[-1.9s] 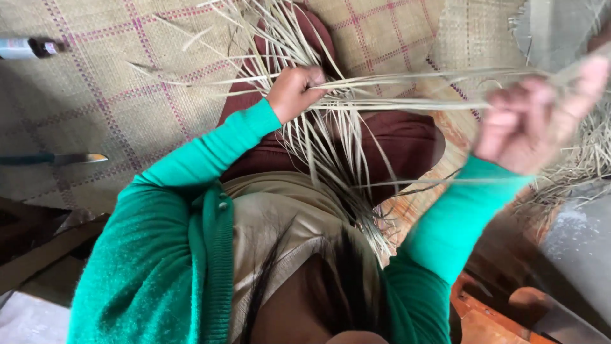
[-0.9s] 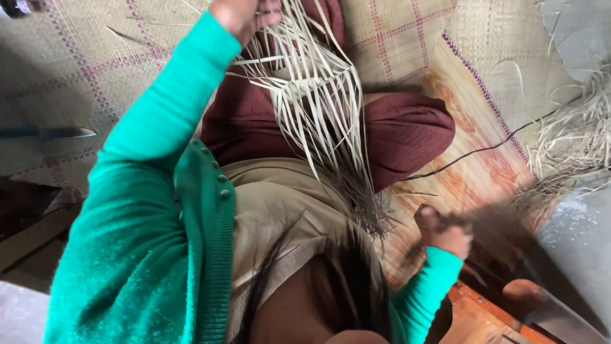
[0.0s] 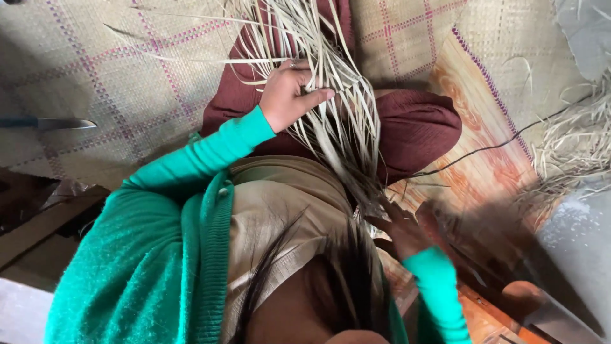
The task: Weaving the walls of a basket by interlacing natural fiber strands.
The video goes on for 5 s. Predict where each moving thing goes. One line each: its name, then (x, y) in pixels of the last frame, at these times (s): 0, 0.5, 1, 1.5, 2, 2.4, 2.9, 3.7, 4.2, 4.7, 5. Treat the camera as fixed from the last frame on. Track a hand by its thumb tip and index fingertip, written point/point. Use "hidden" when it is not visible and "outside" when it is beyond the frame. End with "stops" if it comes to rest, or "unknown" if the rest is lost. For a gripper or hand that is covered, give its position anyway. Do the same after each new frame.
partly woven straw basket: (327, 91) (317, 78) (319, 92) (321, 110) (319, 117) (334, 95) (332, 102) (331, 100) (327, 104) (328, 107) (332, 107)
left hand: (329, 97)/(326, 86) (322, 91)/(318, 82) (331, 108)/(325, 103) (332, 124)/(331, 117) (315, 130)/(318, 116) (304, 88)/(297, 81) (331, 103)/(339, 98) (303, 34)/(309, 22) (326, 78)/(319, 71) (309, 105)/(303, 99) (319, 111)/(319, 109)
right hand: (381, 236)/(367, 208) (329, 82)/(330, 83) (332, 100)/(332, 97) (471, 21)/(466, 9) (233, 25)/(225, 17) (365, 85)/(356, 83) (350, 116)/(351, 99) (348, 110)/(356, 112) (337, 120)/(339, 114) (343, 110)/(348, 104) (348, 103)/(350, 105)

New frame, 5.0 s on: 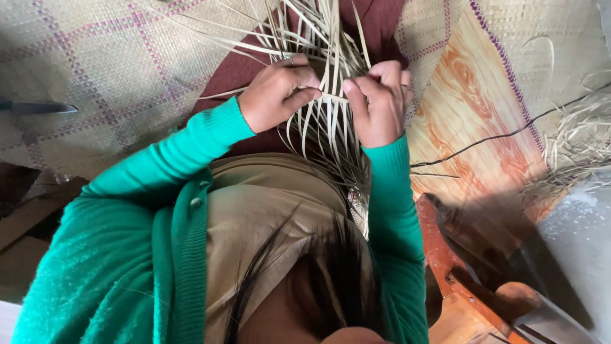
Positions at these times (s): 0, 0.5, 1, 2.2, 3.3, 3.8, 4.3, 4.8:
partly woven straw basket: (327, 91) (334, 87) (340, 90) (343, 97) stops
left hand: (312, 96)/(311, 94) (324, 96)/(327, 91) (314, 86)/(312, 88) (324, 100)/(327, 105) (329, 104)/(330, 103) (332, 111)/(332, 113) (335, 105)/(336, 103) (332, 104)/(327, 104)
right hand: (344, 87)/(347, 89) (338, 89)/(342, 78) (485, 34)/(507, 40) (325, 126)/(326, 122) (338, 123)/(337, 118) (399, 103)/(390, 100) (352, 93)/(354, 91) (363, 123)/(364, 119)

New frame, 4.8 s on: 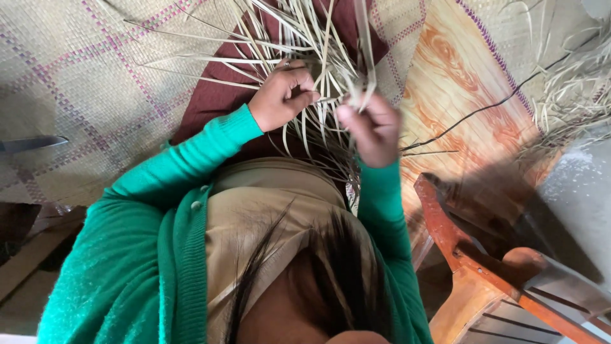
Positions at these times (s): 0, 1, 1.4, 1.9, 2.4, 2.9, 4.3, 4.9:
left hand: (313, 97)/(308, 98) (317, 100)/(317, 93) (314, 106)/(319, 102) (313, 81)/(319, 81) (314, 88)/(317, 87) (320, 87)/(318, 85) (314, 99)/(316, 94) (313, 111)/(300, 109)
right hand: (343, 111)/(344, 107) (336, 102)/(327, 97) (357, 78)/(351, 67) (336, 71)/(339, 69) (334, 115)/(333, 110) (327, 110)/(325, 101) (337, 78)/(339, 73) (352, 115)/(348, 116)

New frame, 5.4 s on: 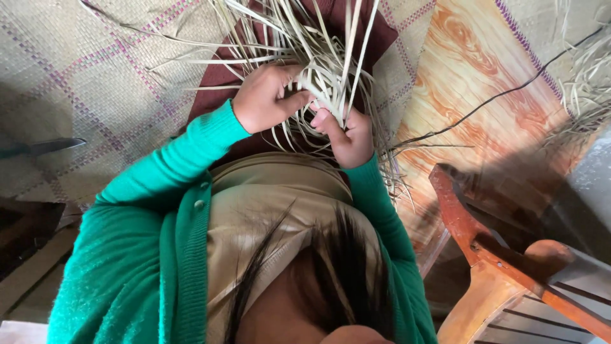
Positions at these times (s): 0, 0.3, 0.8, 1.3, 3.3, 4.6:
partly woven straw basket: (317, 91) (320, 88) (316, 90) (318, 89) (304, 75) (296, 83)
left hand: (301, 99)/(310, 87) (308, 93)/(313, 86) (311, 98)/(312, 92) (316, 91)/(312, 93) (254, 61)/(228, 72) (305, 79)/(303, 79)
right hand: (323, 115)/(316, 105) (329, 109)/(319, 104) (332, 92)/(322, 85) (605, 101)/(587, 105) outside (313, 94)/(311, 96)

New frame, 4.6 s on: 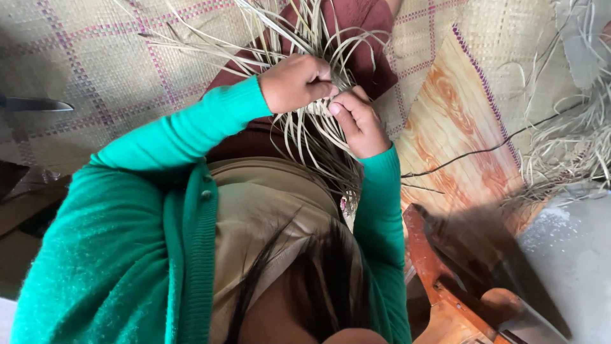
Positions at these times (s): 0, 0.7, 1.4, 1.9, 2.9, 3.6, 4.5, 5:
partly woven straw basket: (320, 94) (322, 98) (330, 101) (332, 99) (340, 103) (336, 103) (340, 105) (348, 109)
left hand: (329, 92)/(326, 92) (304, 104)/(304, 108) (315, 106)/(322, 104) (315, 107)/(316, 109) (332, 120)/(330, 117) (330, 110)/(334, 111) (336, 108)/(330, 107) (340, 121)/(340, 117)
right hand: (335, 108)/(332, 109) (342, 119)/(342, 107) (338, 95)/(345, 98) (312, 135)/(313, 131) (350, 118)/(342, 111) (345, 108)/(349, 104) (337, 127)/(334, 127) (362, 124)/(355, 121)

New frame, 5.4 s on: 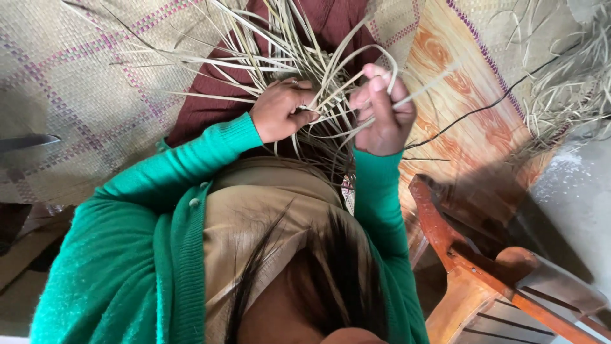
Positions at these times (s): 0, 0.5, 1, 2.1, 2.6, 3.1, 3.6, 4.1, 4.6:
partly woven straw basket: (315, 100) (317, 94) (323, 96) (321, 101) (326, 100) (326, 103) (333, 96) (330, 87) (329, 86)
left hand: (317, 115)/(313, 113) (319, 107)/(319, 110) (318, 106)/(308, 110) (316, 112)/(316, 104) (324, 108)/(323, 108) (321, 112)/(320, 111) (323, 104)/(318, 103) (327, 93)/(326, 91) (334, 96)/(327, 93)
right hand: (376, 83)/(372, 68) (327, 98)/(329, 101) (314, 140)/(317, 140) (337, 114)/(331, 101) (339, 105)/(341, 88) (344, 99)/(347, 101) (406, 136)/(398, 132) (445, 84)/(523, 73) (343, 94)/(334, 94)

